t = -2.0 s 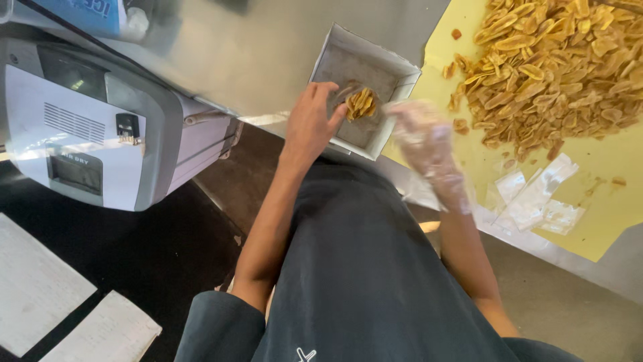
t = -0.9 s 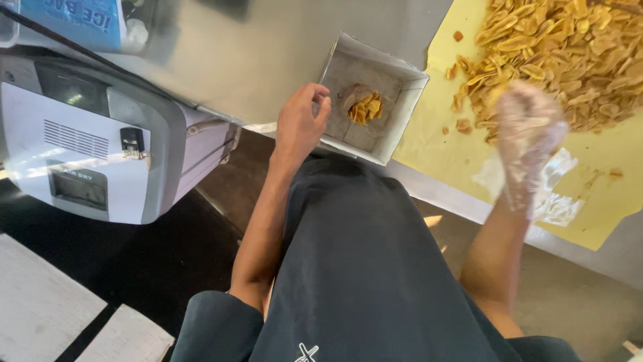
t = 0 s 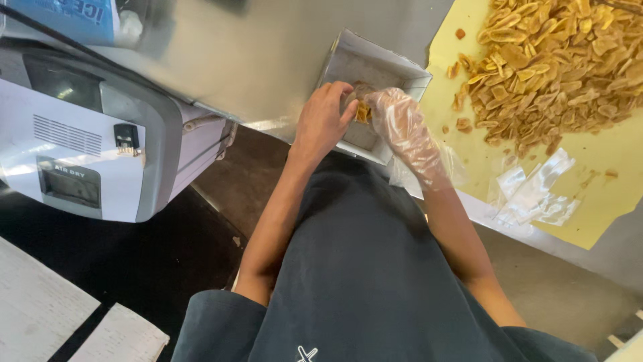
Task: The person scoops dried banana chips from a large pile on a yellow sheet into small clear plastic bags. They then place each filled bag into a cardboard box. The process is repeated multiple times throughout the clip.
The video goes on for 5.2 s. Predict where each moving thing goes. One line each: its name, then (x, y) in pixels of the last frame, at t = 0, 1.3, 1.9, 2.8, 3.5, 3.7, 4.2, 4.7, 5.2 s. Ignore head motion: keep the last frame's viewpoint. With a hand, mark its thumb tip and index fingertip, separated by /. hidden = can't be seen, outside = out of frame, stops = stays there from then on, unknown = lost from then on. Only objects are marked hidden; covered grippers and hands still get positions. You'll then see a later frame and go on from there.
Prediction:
clear bag of banana chips: (362, 108) (375, 103) (375, 103) (375, 103) (375, 103) (375, 103) (405, 117) (390, 98) (372, 75)
banana chip: hidden (451, 122) (362, 59) hidden hidden hidden hidden hidden hidden
left hand: (355, 102)/(348, 89) (334, 95)/(333, 86) (326, 92)/(325, 83) (254, 130)/(249, 123) (293, 116)/(290, 105) (340, 125)/(335, 113) (429, 148)/(443, 129) (397, 141)/(404, 136) (402, 88)/(401, 82)
right hand: (374, 104)/(369, 98) (464, 120)/(465, 115) (506, 98)/(502, 95) (338, 64)/(329, 57) (419, 148)/(433, 148) (446, 183)/(457, 183) (471, 220)/(470, 215) (455, 234)/(458, 225) (439, 225)/(441, 220)

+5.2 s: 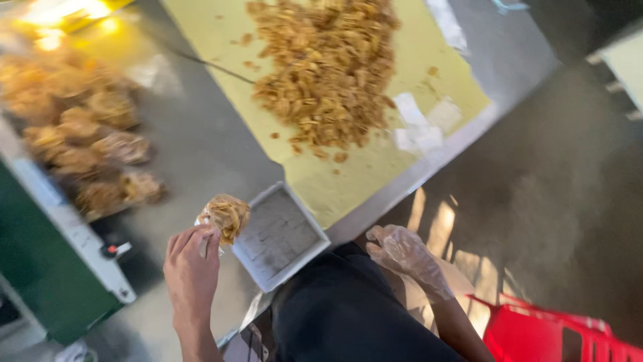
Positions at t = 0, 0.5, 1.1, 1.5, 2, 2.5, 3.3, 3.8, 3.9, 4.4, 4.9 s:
clear bag of banana chips: (225, 217) (199, 195) (148, 185) (130, 192) stops
small clear plastic bag: hidden hidden hidden hidden hidden hidden (456, 116) (433, 136) (421, 147) (402, 148) (443, 123)
left hand: (214, 235)/(210, 232) (184, 211)/(181, 211) (157, 199)/(136, 200) (257, 246)/(234, 242) (269, 271)/(249, 262) (358, 223)/(336, 213) (433, 139)/(416, 143) (407, 169)/(393, 166) (405, 171)/(391, 167) (407, 169)/(391, 161) (434, 136)/(429, 131)
right hand: (366, 247)/(369, 236) (370, 229)/(375, 214) (352, 211)/(361, 194) (352, 220)/(335, 221) (421, 153)/(428, 141) (435, 113)/(457, 103) (464, 128)/(458, 129) (418, 148)/(436, 129) (411, 155)/(429, 151) (404, 168)/(412, 153) (473, 110)/(442, 134)

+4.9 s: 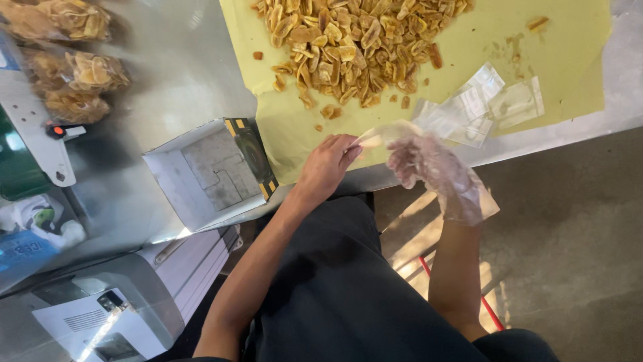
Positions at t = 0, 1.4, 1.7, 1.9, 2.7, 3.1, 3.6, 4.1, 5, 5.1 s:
small clear plastic bag: (384, 136) (355, 196) (354, 207) (341, 189) (332, 136) (341, 132) (350, 98) (340, 109) (332, 132) (324, 123)
left hand: (361, 149)/(360, 141) (344, 175)/(346, 165) (344, 170)/(331, 167) (345, 177)/(334, 161) (339, 167)/(332, 138) (337, 168)/(338, 133) (345, 169)/(357, 142) (325, 152)/(329, 139) (307, 151)/(313, 119) (304, 138)/(304, 112)
right hand: (426, 134)/(387, 147) (366, 189)/(367, 187) (337, 196)/(364, 153) (347, 177)/(357, 165) (347, 187)/(344, 164) (337, 173)/(335, 148) (365, 127)/(375, 103) (333, 121)/(336, 97) (340, 157)/(339, 143) (368, 138)/(366, 131)

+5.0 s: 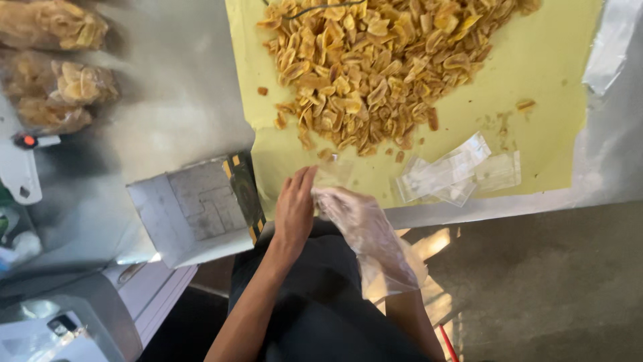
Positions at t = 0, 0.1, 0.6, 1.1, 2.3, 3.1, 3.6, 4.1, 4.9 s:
small clear plastic bag: (332, 179) (325, 173) (323, 163) (360, 109) (353, 120) (386, 110) (384, 103) (388, 112) (387, 117)
handful of banana chips: hidden hidden hidden hidden hidden hidden hidden (447, 71) (389, 92)
left hand: (304, 197)/(314, 166) (303, 185)/(307, 161) (305, 189)/(308, 155) (352, 139)/(348, 95) (348, 142)/(343, 99) (386, 125)/(380, 81) (376, 128)/(371, 79) (381, 135)/(378, 89) (387, 135)/(378, 95)
right hand: (336, 204)/(336, 187) (366, 188)/(362, 175) (392, 71)/(393, 73) (446, 97)/(449, 79) (440, 56)/(448, 58) (395, 110)/(419, 88) (480, 59)/(509, 42) (430, 74)/(445, 65) (406, 120)/(412, 108)

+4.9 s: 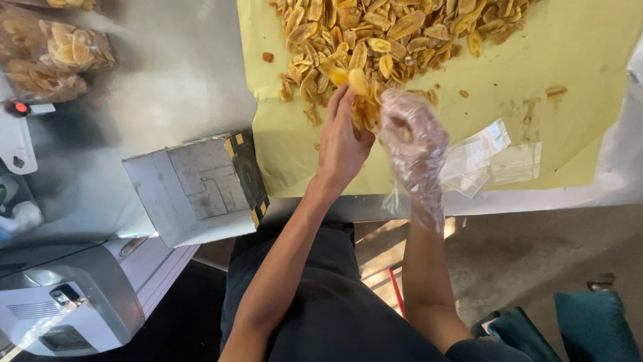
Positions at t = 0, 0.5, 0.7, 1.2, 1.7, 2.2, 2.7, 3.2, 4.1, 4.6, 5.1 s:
small clear plastic bag: (364, 111) (361, 122) (359, 124) (324, 133) (319, 137) (301, 176) (288, 191) (295, 175) (289, 189) stops
empty clear plastic bag: hidden hidden hidden hidden hidden hidden hidden (464, 198) (464, 198) (534, 203) (619, 209)
left hand: (364, 131)/(354, 86) (350, 146)/(349, 96) (347, 150)/(345, 102) (344, 159)/(342, 119) (312, 169)/(305, 122) (285, 215)/(281, 173) (266, 221)/(260, 183) (279, 201)/(278, 178) (343, 221)/(348, 195) (385, 176)/(382, 158) (461, 180)/(451, 161)
right hand: (380, 118)/(386, 104) (383, 114)/(386, 112) (426, 97)/(432, 103) (346, 139)/(346, 123) (348, 140)/(355, 127) (308, 186)/(314, 185) (300, 199)/(311, 202) (413, 168)/(417, 169) (381, 178)/(390, 157) (432, 180)/(443, 174) (509, 200)/(507, 185)

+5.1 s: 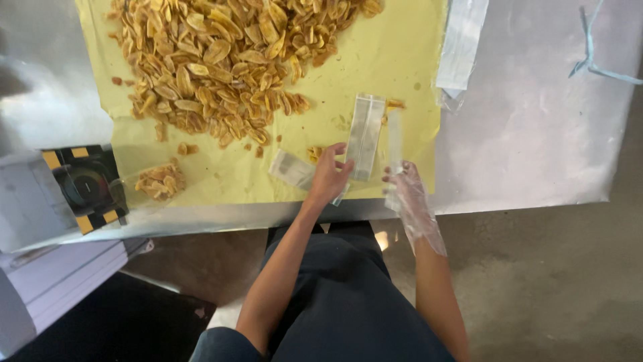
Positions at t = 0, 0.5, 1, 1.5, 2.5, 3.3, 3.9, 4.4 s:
empty clear plastic bag: (395, 151) (352, 164) (314, 162) (275, 161) (250, 188) (169, 215) (154, 207) (148, 171)
left hand: (352, 161)/(342, 144) (366, 174)/(363, 177) (355, 178)/(362, 174) (340, 162)/(340, 165) (328, 164)/(327, 164) (312, 147)/(310, 146) (310, 157)/(315, 159) (315, 157)/(311, 125)
right hand: (391, 177)/(395, 164) (377, 172)/(384, 167) (386, 159)/(371, 167) (401, 140)/(393, 147) (345, 152)/(347, 142) (314, 187)/(320, 164) (340, 163)/(333, 158) (321, 159)/(320, 141)

